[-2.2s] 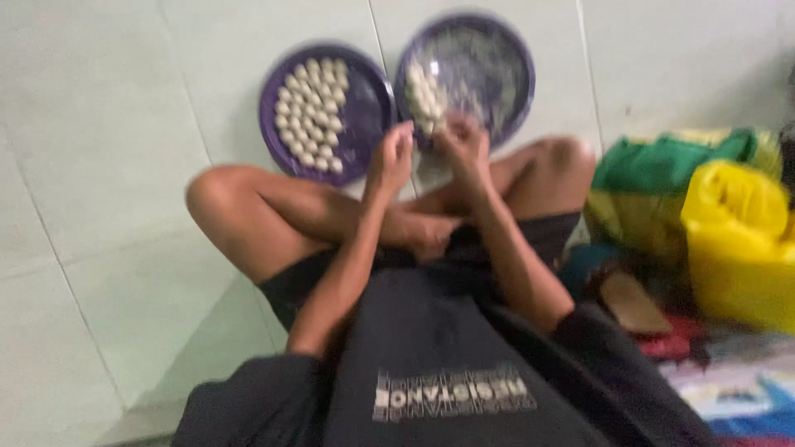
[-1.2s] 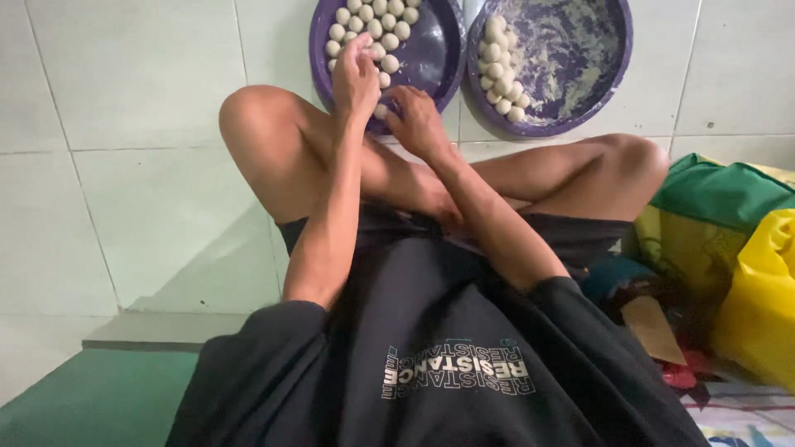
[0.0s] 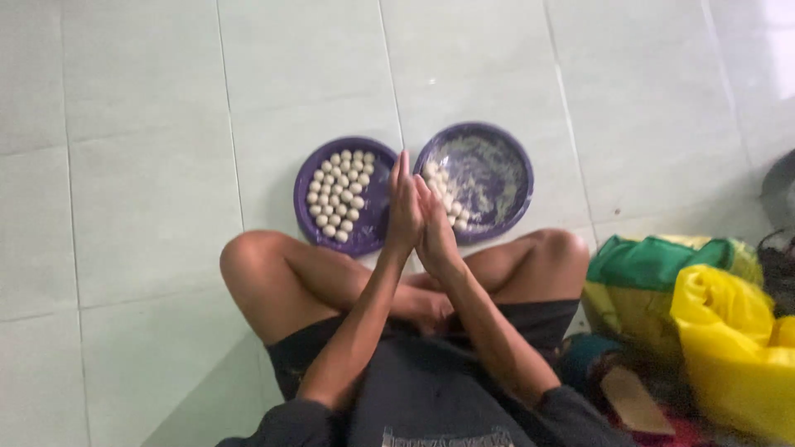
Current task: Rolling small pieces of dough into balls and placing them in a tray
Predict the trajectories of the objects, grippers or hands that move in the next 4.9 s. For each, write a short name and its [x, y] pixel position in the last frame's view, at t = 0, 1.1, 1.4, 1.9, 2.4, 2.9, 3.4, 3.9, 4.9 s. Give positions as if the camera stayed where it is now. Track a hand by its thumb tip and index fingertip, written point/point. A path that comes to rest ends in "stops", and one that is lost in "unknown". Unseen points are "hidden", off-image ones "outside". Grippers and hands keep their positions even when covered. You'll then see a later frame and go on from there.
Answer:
small white dough ball: hidden hidden [413, 221] [468, 203] [459, 212] stops
small white dough ball: [342, 236] [342, 236] [342, 236] [342, 236] [342, 236] [342, 236] [342, 236] [348, 221] hidden
left hand: [417, 185]/[419, 166] [420, 204]/[398, 173] [387, 180]/[381, 153] [418, 204]/[421, 191] [437, 218]/[442, 209] [436, 219]/[441, 208] [415, 216]/[422, 206] [327, 199]/[336, 186] [391, 198]/[400, 182]
right hand: [441, 188]/[419, 175] [441, 189]/[421, 169] [423, 201]/[407, 194] [465, 204]/[470, 199] [456, 215]/[460, 208] [457, 216]/[459, 203] [447, 216]/[448, 200] [350, 237]/[344, 236] [405, 208]/[398, 203]

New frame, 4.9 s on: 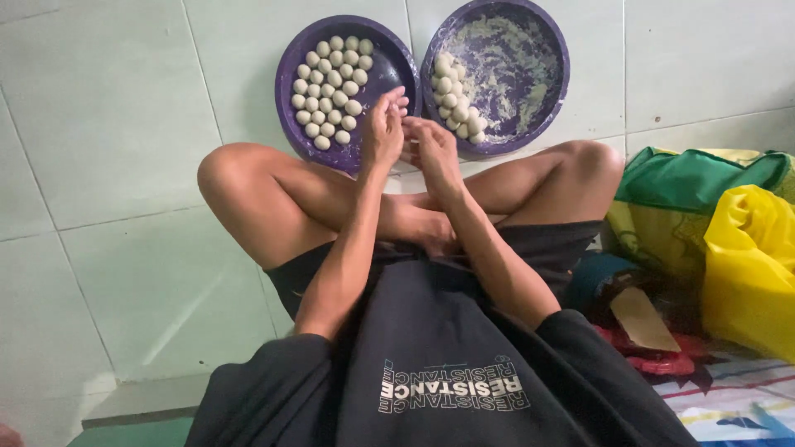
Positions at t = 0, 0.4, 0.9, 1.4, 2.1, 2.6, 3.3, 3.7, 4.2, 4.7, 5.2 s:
left hand: [393, 108]/[403, 88] [394, 93]/[378, 61] [392, 109]/[386, 70] [392, 121]/[388, 72] [418, 118]/[417, 72] [418, 122]/[411, 83] [416, 114]/[416, 62] [416, 92]/[408, 57] [429, 84]/[439, 60] [435, 81]/[447, 57] [361, 90]/[368, 67]
right hand: [411, 121]/[402, 115] [418, 107]/[380, 101] [429, 107]/[394, 96] [416, 94]/[390, 77] [433, 114]/[408, 90] [437, 119]/[416, 93] [429, 135]/[418, 114] [433, 125]/[412, 107] [474, 86]/[481, 76] [469, 91]/[468, 85] [424, 88]/[418, 77]

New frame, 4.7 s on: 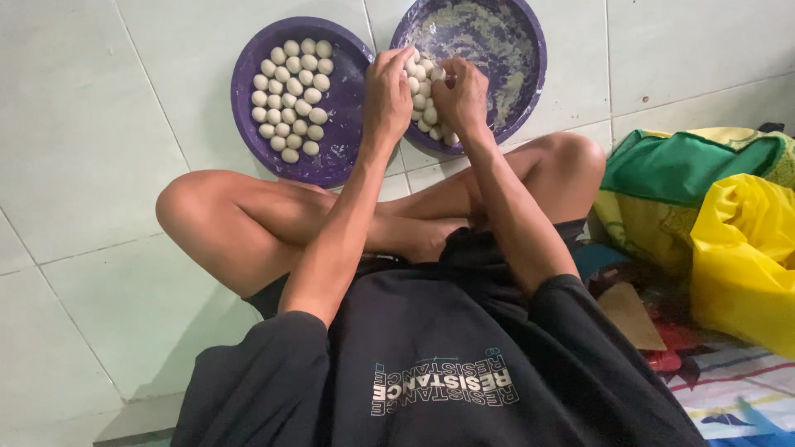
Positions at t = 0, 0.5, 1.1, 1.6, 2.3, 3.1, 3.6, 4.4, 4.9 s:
small white dough ball: [311, 148] [320, 136] [332, 121] hidden hidden hidden hidden hidden hidden
left hand: [399, 74]/[410, 46] [320, 90]/[325, 64] [285, 104]/[287, 80] [353, 94]/[361, 74] [389, 102]/[382, 60] [372, 113]/[362, 67] [390, 129]/[379, 70] [383, 139]/[367, 84] [378, 122]/[359, 68]
right hand: [439, 79]/[438, 73] [386, 85]/[378, 73] [334, 122]/[338, 116] [369, 127]/[359, 124] [408, 99]/[372, 71] [412, 101]/[381, 69] [405, 99]/[369, 71] [392, 121]/[356, 91] [392, 112]/[359, 87]

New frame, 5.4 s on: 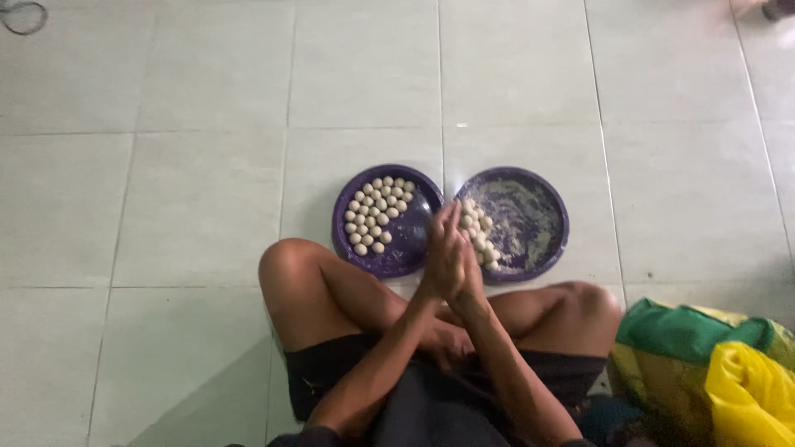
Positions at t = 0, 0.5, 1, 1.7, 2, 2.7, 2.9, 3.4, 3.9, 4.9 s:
small white dough ball: hidden [478, 248] [494, 237] [493, 238] [493, 239] [493, 239] [493, 239] hidden hidden hidden
left hand: [459, 240]/[455, 205] [456, 221]/[463, 211] [472, 221]/[484, 211] [461, 220]/[475, 210] [393, 218]/[404, 204] [463, 229]/[474, 221] [473, 223]/[483, 216] [486, 229]/[484, 228] [489, 225]/[486, 219] [478, 220]/[481, 220]
right hand: [468, 236]/[448, 220] [488, 243]/[479, 237] [497, 241]/[497, 232] [496, 234]/[494, 225] [419, 242]/[412, 238] [507, 246]/[503, 237] [498, 245]/[496, 238] [501, 237]/[499, 234] [499, 233]/[493, 240] [491, 234]/[500, 214]

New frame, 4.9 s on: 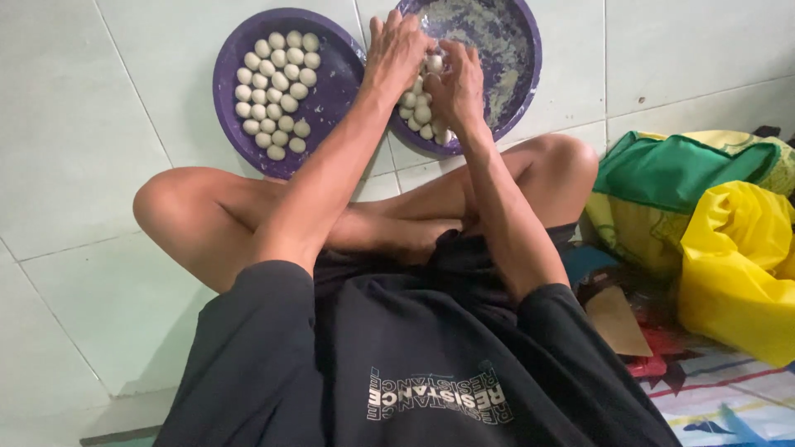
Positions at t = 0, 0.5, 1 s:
left hand: [418, 59]/[421, 58] [416, 61]/[417, 66] [329, 64]/[346, 56]
right hand: [436, 80]/[444, 44] [451, 73]/[445, 66] [402, 69]/[393, 61]

